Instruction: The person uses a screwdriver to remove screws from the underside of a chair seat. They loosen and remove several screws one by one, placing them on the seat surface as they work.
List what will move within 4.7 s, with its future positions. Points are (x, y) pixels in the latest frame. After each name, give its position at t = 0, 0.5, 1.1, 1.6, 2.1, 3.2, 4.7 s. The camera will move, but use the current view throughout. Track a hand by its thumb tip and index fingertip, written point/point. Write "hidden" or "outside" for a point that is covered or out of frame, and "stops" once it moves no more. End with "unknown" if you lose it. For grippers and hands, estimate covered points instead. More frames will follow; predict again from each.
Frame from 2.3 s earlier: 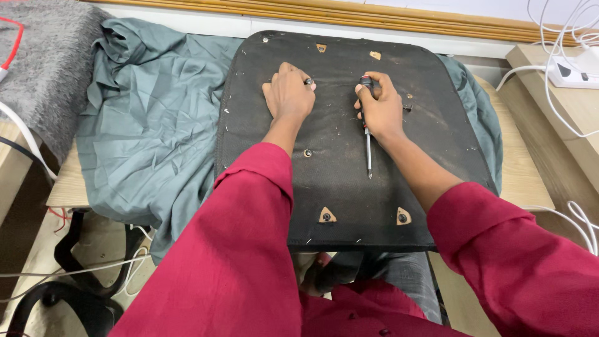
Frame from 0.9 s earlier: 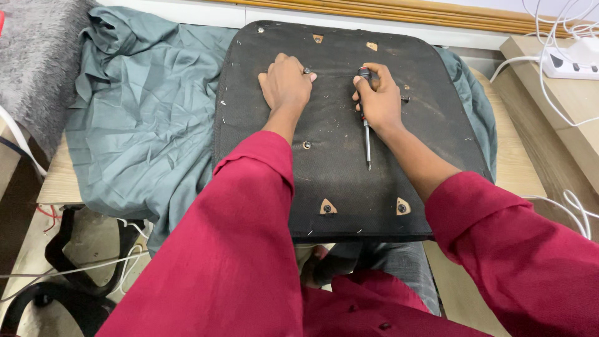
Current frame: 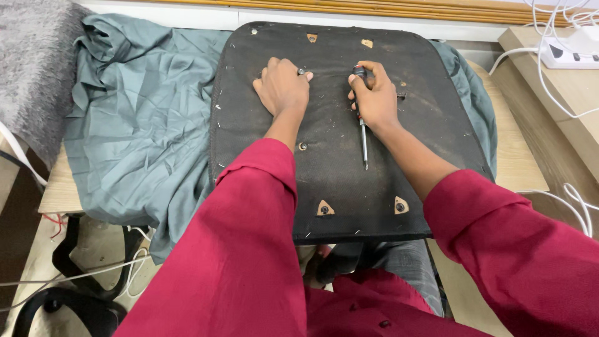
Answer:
red and black screwdriver: (361, 116) (360, 117) (360, 118) (346, 122) (340, 119) (325, 119) (350, 120)
black screw: (301, 71) (301, 67) (312, 65) (320, 74) hidden hidden hidden
left hand: (308, 74)/(296, 75) (307, 74)/(296, 76) (313, 68)/(310, 71) (326, 72)/(323, 73) (328, 88)/(312, 73) (321, 79)/(304, 71) (340, 102)/(335, 87)
right hand: (352, 77)/(358, 67) (351, 76)/(357, 67) (348, 81)/(356, 66) (327, 73)/(327, 68) (348, 83)/(348, 78) (339, 91)/(345, 78) (345, 87)/(356, 70)

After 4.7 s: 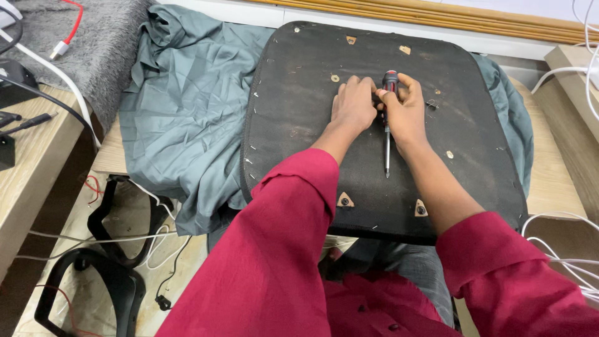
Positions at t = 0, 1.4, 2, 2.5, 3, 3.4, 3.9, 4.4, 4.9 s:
red and black screwdriver: (388, 123) (411, 134) (411, 134) (411, 134) (425, 118) (416, 125) stops
black screw: (431, 106) hidden hidden hidden (380, 110) stops
left hand: (376, 107)/(372, 92) (356, 98)/(366, 81) (358, 80)/(376, 79) (360, 75)/(368, 65) (380, 60)/(381, 57) (351, 55)/(349, 76) (373, 106)/(382, 99) (383, 106)/(383, 100) (371, 101)/(373, 102)
right hand: (383, 92)/(396, 77) (439, 103)/(435, 98) (380, 81)/(380, 72) (399, 110)/(418, 88) (407, 109)/(419, 92) (404, 107)/(426, 83) (407, 106)/(425, 88) (451, 110)/(475, 107) (437, 85)/(433, 88)

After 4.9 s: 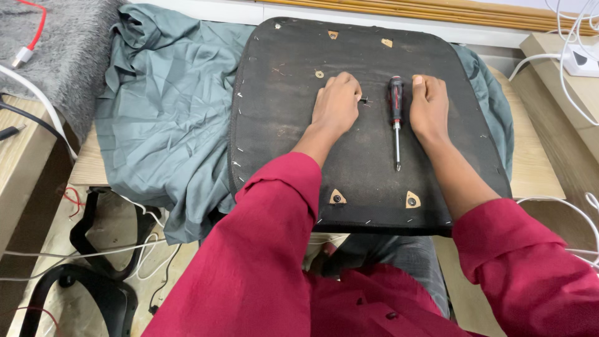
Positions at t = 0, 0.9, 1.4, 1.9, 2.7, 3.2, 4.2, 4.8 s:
black screw: hidden hidden hidden hidden (353, 86) (359, 93) (370, 100) (363, 103)
black screw: (363, 100) (370, 104) (366, 96) (363, 94) (355, 91) (372, 157) stops
left hand: (355, 97)/(357, 98) (370, 106)/(368, 105) (361, 95)/(360, 96) (355, 85)/(357, 78) (331, 68)/(354, 69) (339, 67)/(362, 76) (357, 101)/(347, 101) (333, 99)/(328, 105)
right hand: (420, 79)/(415, 81) (379, 101)/(380, 83) (365, 105)/(368, 89) (368, 97)/(370, 92) (372, 83)/(371, 67) (365, 92)/(362, 82) (375, 98)/(373, 94) (368, 103)/(366, 96)

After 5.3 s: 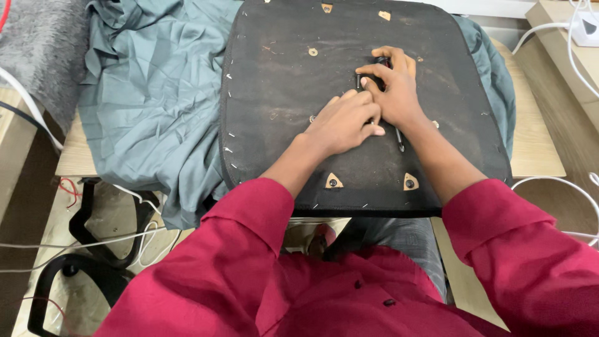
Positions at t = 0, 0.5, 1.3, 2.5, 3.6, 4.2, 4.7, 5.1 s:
red and black screwdriver: (392, 105) (394, 105) (391, 106) (372, 104) stops
black chair seat: (362, 103) (362, 103) (362, 103) (355, 111) (348, 116) stops
black screw: (358, 81) (364, 74) (369, 62) (457, 61) (424, 44) (409, 62) stops
left hand: (383, 133)/(373, 125) (359, 61)/(357, 59) (359, 59)/(358, 64) (313, 41)/(311, 46) (317, 8)/(318, 4) (344, 49)/(348, 45) stops
right hand: (365, 85)/(360, 74) (368, 79)/(367, 73) (367, 69)/(372, 52) (458, 67)/(463, 65) (426, 51)/(428, 47) (414, 57)/(417, 54) (407, 62)/(410, 53) (403, 63)/(410, 57)

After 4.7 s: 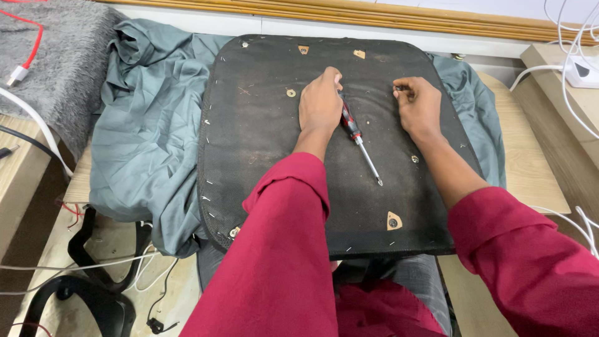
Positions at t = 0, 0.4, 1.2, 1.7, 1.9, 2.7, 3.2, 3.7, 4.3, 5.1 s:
right hand: (396, 92)/(399, 83) (393, 93)/(400, 87) (390, 94)/(399, 89) (390, 93)/(402, 95) (390, 93)/(399, 92) (389, 89)/(397, 87) (388, 89)/(400, 81) (391, 91)/(396, 84) (389, 93)/(394, 86) (390, 89)/(401, 93)

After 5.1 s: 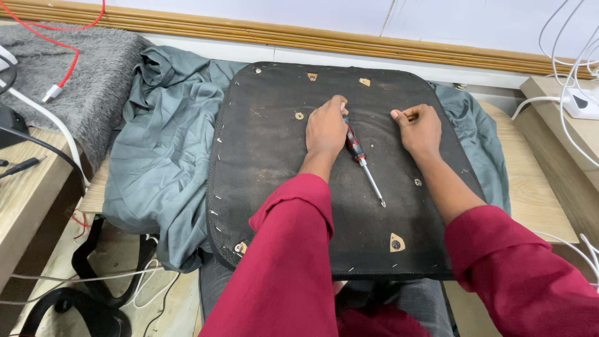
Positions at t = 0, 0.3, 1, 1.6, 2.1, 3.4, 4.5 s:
red and black screwdriver: (360, 158) (360, 158) (360, 158) (360, 158) (360, 158) (363, 163) (446, 153)
right hand: (394, 114)/(405, 119) (395, 115)/(401, 114) (396, 114)/(405, 117) (394, 117)/(403, 118) (392, 118)/(398, 115) (345, 147)/(361, 116) (437, 126)/(458, 117)

